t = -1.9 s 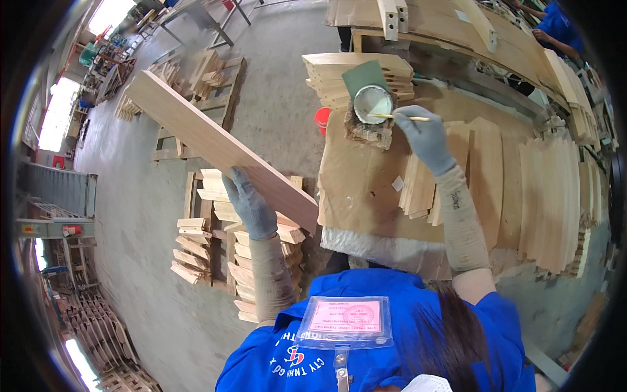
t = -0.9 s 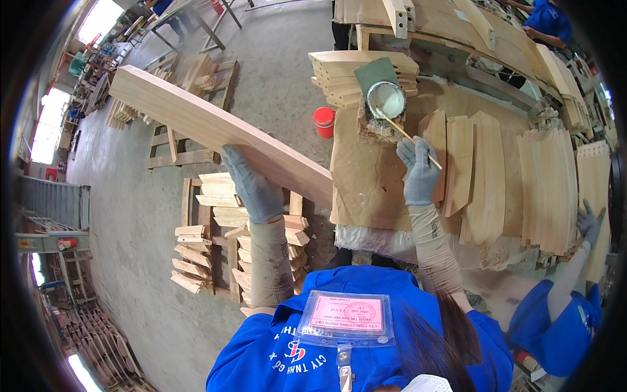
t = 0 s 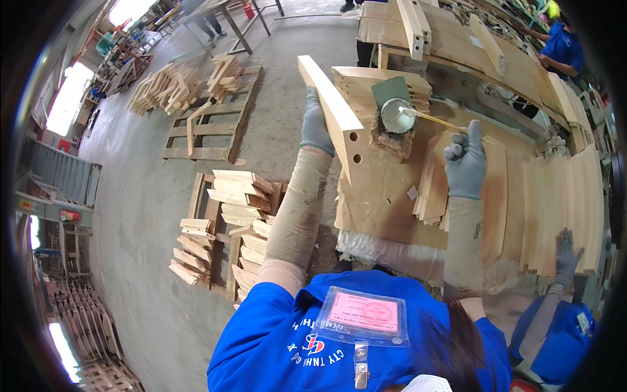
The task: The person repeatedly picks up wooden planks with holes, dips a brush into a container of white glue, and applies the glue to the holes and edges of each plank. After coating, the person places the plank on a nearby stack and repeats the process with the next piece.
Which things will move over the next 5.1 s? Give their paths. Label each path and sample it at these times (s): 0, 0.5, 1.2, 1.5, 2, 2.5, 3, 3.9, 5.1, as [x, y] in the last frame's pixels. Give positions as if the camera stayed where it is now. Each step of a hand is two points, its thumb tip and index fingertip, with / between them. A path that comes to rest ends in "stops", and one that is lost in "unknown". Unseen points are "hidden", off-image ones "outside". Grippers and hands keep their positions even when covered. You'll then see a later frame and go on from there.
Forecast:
thin wooden glue brush: [443, 122] [438, 144] [444, 163] [452, 153] [446, 159] [449, 181] [447, 192] [486, 147] [493, 175]
long wooden plank with two end holes: [333, 108] [353, 104] [351, 105] [354, 105] [354, 106] [353, 104] [350, 104] [353, 103] [342, 109]
left hand: [309, 87]/[332, 90] [326, 76]/[355, 85] [325, 77]/[357, 83] [326, 78]/[356, 84] [326, 78]/[356, 86] [326, 76]/[354, 84] [325, 78]/[352, 85] [321, 78]/[346, 76] [304, 81]/[329, 79]
right hand: [475, 125]/[466, 131] [480, 138]/[464, 137] [489, 153]/[474, 151] [500, 149]/[484, 145] [493, 159]/[479, 152] [498, 175]/[481, 169] [495, 179]/[478, 174] [531, 148]/[517, 136] [509, 168]/[502, 165]

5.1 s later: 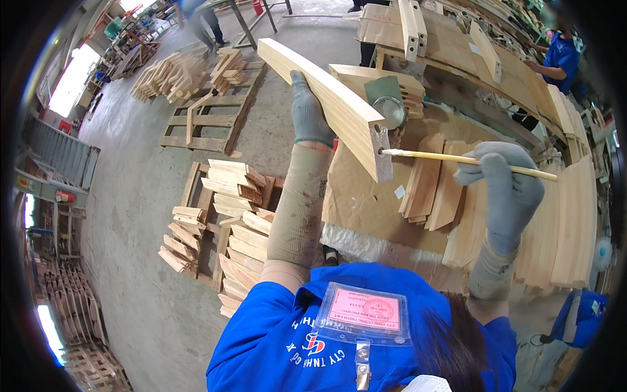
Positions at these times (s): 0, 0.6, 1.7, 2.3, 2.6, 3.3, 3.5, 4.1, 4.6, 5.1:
thin wooden glue brush: [468, 161] [467, 162] [465, 191] [505, 192] [535, 172] [504, 188] [480, 186] [470, 179] [469, 160] [427, 123]
long wooden plank with two end holes: [331, 100] [331, 99] [335, 98] [338, 86] [346, 78] [438, 51] [430, 47] [460, 48] stops
short wooden plank with large edge hole and two end holes: [449, 188] [449, 188] [449, 188] [449, 188] [449, 188] [449, 188] [449, 188] [476, 162] [439, 131] [318, 175]
left hand: [297, 71]/[321, 71] [297, 70]/[320, 72] [316, 69]/[344, 75] [324, 58]/[351, 57] [325, 43]/[356, 50] [462, 29]/[456, 29] [455, 32]/[447, 31] [475, 55]/[474, 55] [422, 154]/[416, 142] [309, 170]/[312, 160]
right hand: [486, 154]/[478, 151] [475, 158]/[468, 155] [469, 203]/[475, 193] [521, 224]/[522, 205] [547, 186]/[537, 171] [492, 195]/[499, 188] [467, 195]/[478, 185] [449, 194]/[465, 179] [448, 180]/[465, 154] [429, 123]/[428, 118]

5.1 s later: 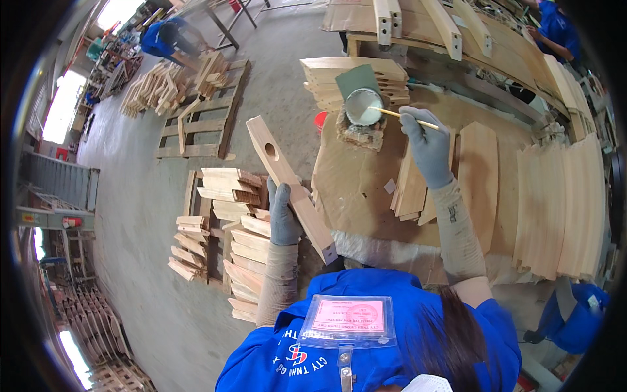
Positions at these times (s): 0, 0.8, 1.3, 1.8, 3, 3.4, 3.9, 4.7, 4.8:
thin wooden glue brush: [405, 117] [390, 123] [389, 137] [382, 147] [404, 122] [416, 129] [419, 137] [437, 172] [439, 172]
short wooden plank with large edge hole and two end holes: [290, 189] [257, 190] [257, 184] [263, 185] [315, 124] [323, 118] [335, 111] [345, 96] [348, 95]
left hand: [280, 185]/[286, 172] [239, 187]/[259, 177] [240, 178]/[260, 171] [245, 176]/[262, 169] [288, 95]/[307, 97] [295, 85]/[315, 85] [302, 73]/[328, 80] [313, 57]/[342, 64] [315, 53]/[345, 66]
right hand: [406, 116]/[405, 111] [398, 123]/[396, 122] [401, 140]/[395, 137] [401, 156]/[391, 150] [425, 122]/[420, 124] [456, 120]/[446, 127] [465, 129]/[451, 124] [481, 172]/[472, 164] [487, 170]/[478, 162]

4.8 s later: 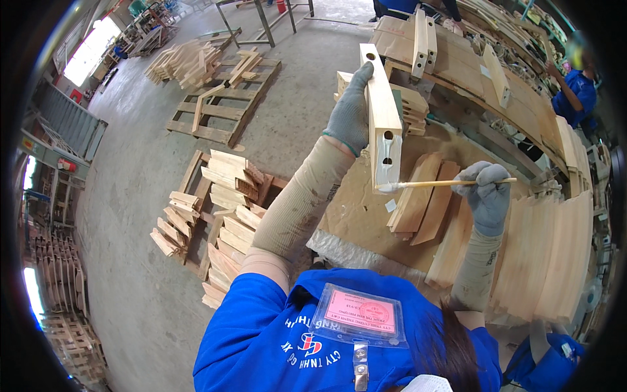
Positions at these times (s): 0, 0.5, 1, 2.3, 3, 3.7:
thin wooden glue brush: [447, 183] [449, 166] [452, 171] [467, 157] [466, 163] [469, 180]
short wooden plank with large edge hole and two end holes: [381, 108] [384, 109] [384, 107] [372, 108] [364, 103] [360, 101]
left hand: [367, 64]/[386, 83] [370, 67]/[387, 84] [369, 63]/[386, 80] [355, 66]/[369, 76] [351, 61]/[360, 71] [344, 60]/[352, 68]
right hand: [487, 187]/[480, 181] [484, 175]/[479, 172] [492, 179]/[485, 178] [504, 169]/[499, 154] [483, 167]/[479, 160] [485, 184]/[482, 177]

